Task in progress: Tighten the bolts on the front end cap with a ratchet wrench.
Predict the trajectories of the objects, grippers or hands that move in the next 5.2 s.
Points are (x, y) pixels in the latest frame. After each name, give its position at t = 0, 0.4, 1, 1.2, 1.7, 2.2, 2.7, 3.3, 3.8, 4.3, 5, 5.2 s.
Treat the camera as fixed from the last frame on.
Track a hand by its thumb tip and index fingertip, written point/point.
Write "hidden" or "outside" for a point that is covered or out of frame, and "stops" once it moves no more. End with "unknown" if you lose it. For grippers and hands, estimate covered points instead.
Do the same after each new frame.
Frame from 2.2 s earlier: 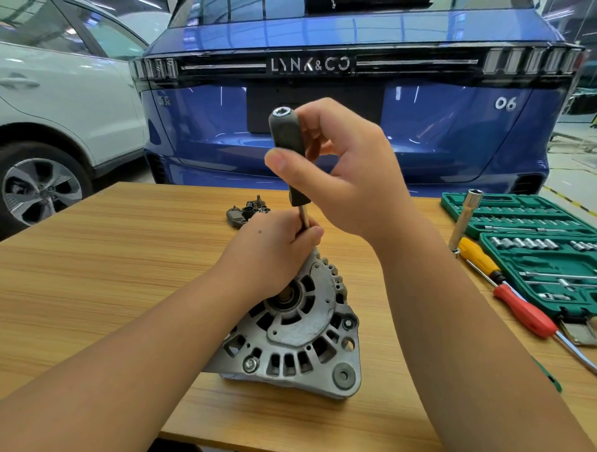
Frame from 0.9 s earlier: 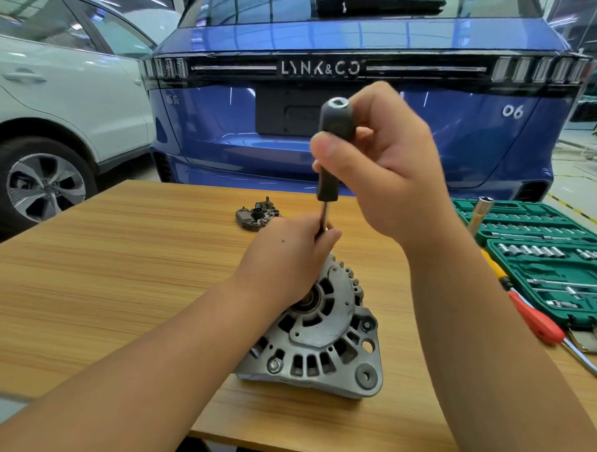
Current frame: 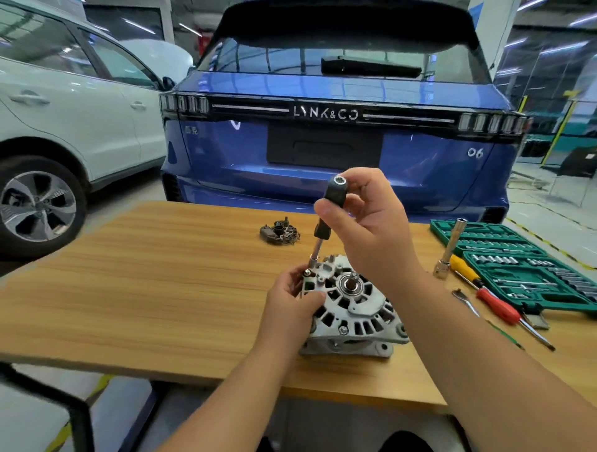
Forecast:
black-handled socket driver: (325, 224) (324, 240) (339, 248) (341, 249) (332, 247) (335, 243) (339, 245) (337, 243) (335, 245) (335, 243) (333, 246) (329, 247)
silver alternator: (352, 308) (354, 311) (356, 317) (356, 317) (356, 318) (357, 315) stops
left hand: (324, 293)/(315, 263) (335, 298)/(321, 272) (345, 306)/(327, 278) (346, 305)/(327, 276) (347, 306)/(327, 278) (324, 279)/(329, 290) (320, 280)/(322, 289) (324, 275)/(320, 298) (323, 274)/(316, 303) (323, 274)/(318, 299) stops
right hand: (317, 204)/(331, 188) (317, 218)/(330, 201) (339, 220)/(353, 202) (344, 221)/(358, 202) (331, 221)/(339, 202) (324, 218)/(351, 208) (349, 228)/(323, 211) (324, 223)/(347, 216) (317, 200)/(377, 217) (323, 200)/(380, 212) (329, 239)/(330, 207) (329, 220)/(358, 218)

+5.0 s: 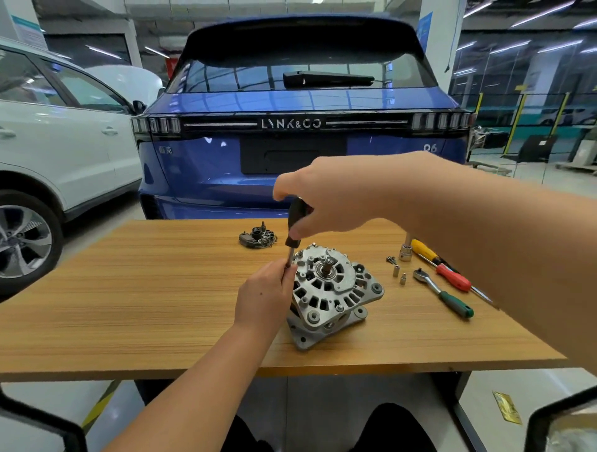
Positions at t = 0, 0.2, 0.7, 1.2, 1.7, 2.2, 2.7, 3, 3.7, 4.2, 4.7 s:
right hand: (285, 227)/(286, 202) (283, 212)/(308, 208) (286, 214)/(304, 210) (281, 203)/(316, 204) (276, 200)/(323, 203) (279, 201)/(329, 203) (275, 200)/(326, 205) (297, 214)/(288, 201) (278, 206)/(321, 206) (282, 207)/(328, 211) (283, 213)/(324, 210)

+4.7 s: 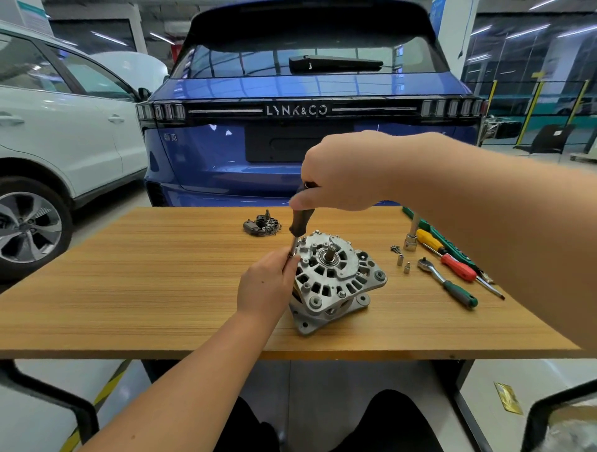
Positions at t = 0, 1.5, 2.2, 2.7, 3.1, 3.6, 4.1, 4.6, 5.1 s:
right hand: (286, 198)/(328, 195) (282, 189)/(328, 193) (281, 200)/(322, 193) (289, 194)/(320, 189) (283, 189)/(324, 198) (283, 203)/(316, 200) (286, 204)/(319, 199) (297, 209)/(308, 195) (295, 211)/(304, 198)

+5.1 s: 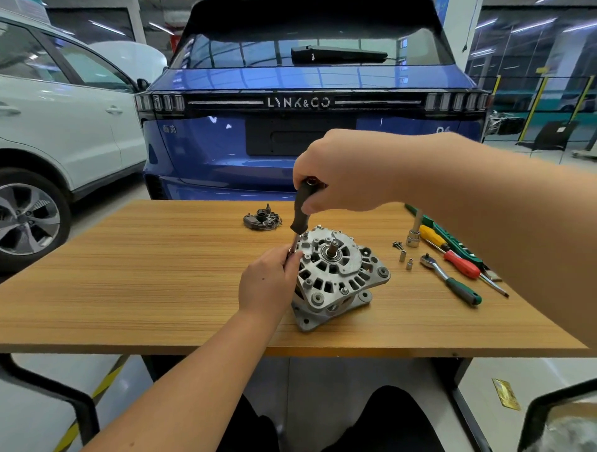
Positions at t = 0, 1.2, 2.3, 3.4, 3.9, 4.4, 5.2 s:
right hand: (297, 205)/(307, 191) (284, 186)/(325, 188) (287, 190)/(324, 193) (305, 213)/(310, 195) (284, 188)/(319, 196) (285, 197)/(313, 185) (293, 204)/(307, 188)

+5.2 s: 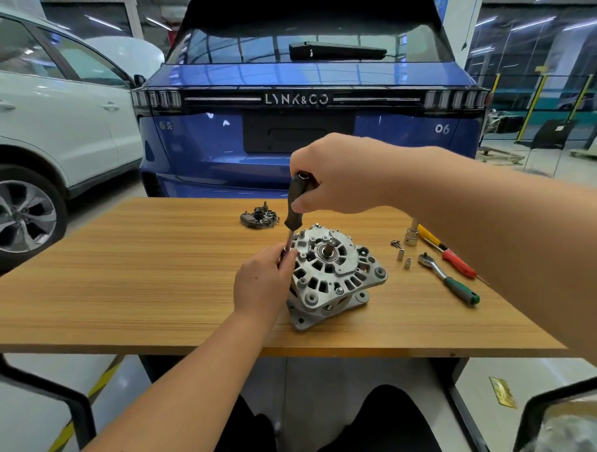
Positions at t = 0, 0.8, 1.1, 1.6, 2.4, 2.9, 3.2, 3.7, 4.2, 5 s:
black-handled socket driver: (294, 219) (297, 219) (296, 219) (296, 219) (292, 219) (292, 220) (290, 218) (291, 218) (290, 218) (276, 209)
left hand: (291, 248)/(289, 266) (291, 249)/(289, 268) (291, 249)/(290, 266) (291, 249)/(291, 268) (288, 248)/(289, 265) (291, 248)/(294, 256) (291, 247)/(294, 253) (289, 247)/(292, 259) (293, 249)/(293, 250) (278, 245)/(289, 240)
right hand: (288, 203)/(303, 186) (292, 200)/(300, 186) (283, 193)/(308, 181) (286, 205)/(294, 182) (269, 180)/(317, 193) (279, 202)/(305, 183) (267, 181)/(308, 184) (275, 201)/(303, 188) (287, 204)/(297, 187) (254, 198)/(283, 181)

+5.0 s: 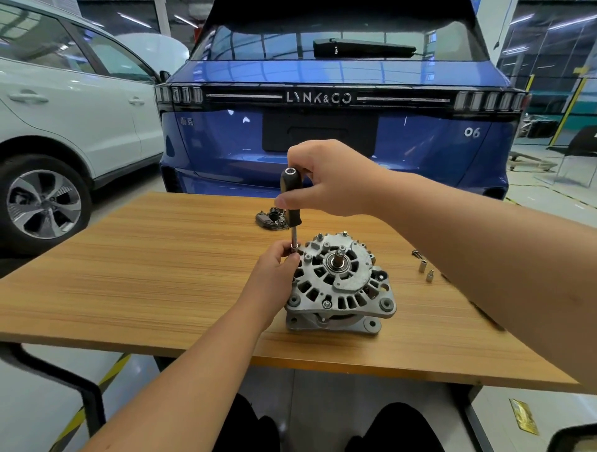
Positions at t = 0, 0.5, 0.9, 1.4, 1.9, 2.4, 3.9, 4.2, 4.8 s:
right hand: (272, 202)/(304, 186) (272, 200)/(300, 193) (271, 194)/(298, 187) (276, 179)/(301, 182) (283, 192)/(305, 199) (284, 195)/(285, 195) (275, 201)/(264, 184) (281, 202)/(277, 192) (278, 188)/(306, 200)

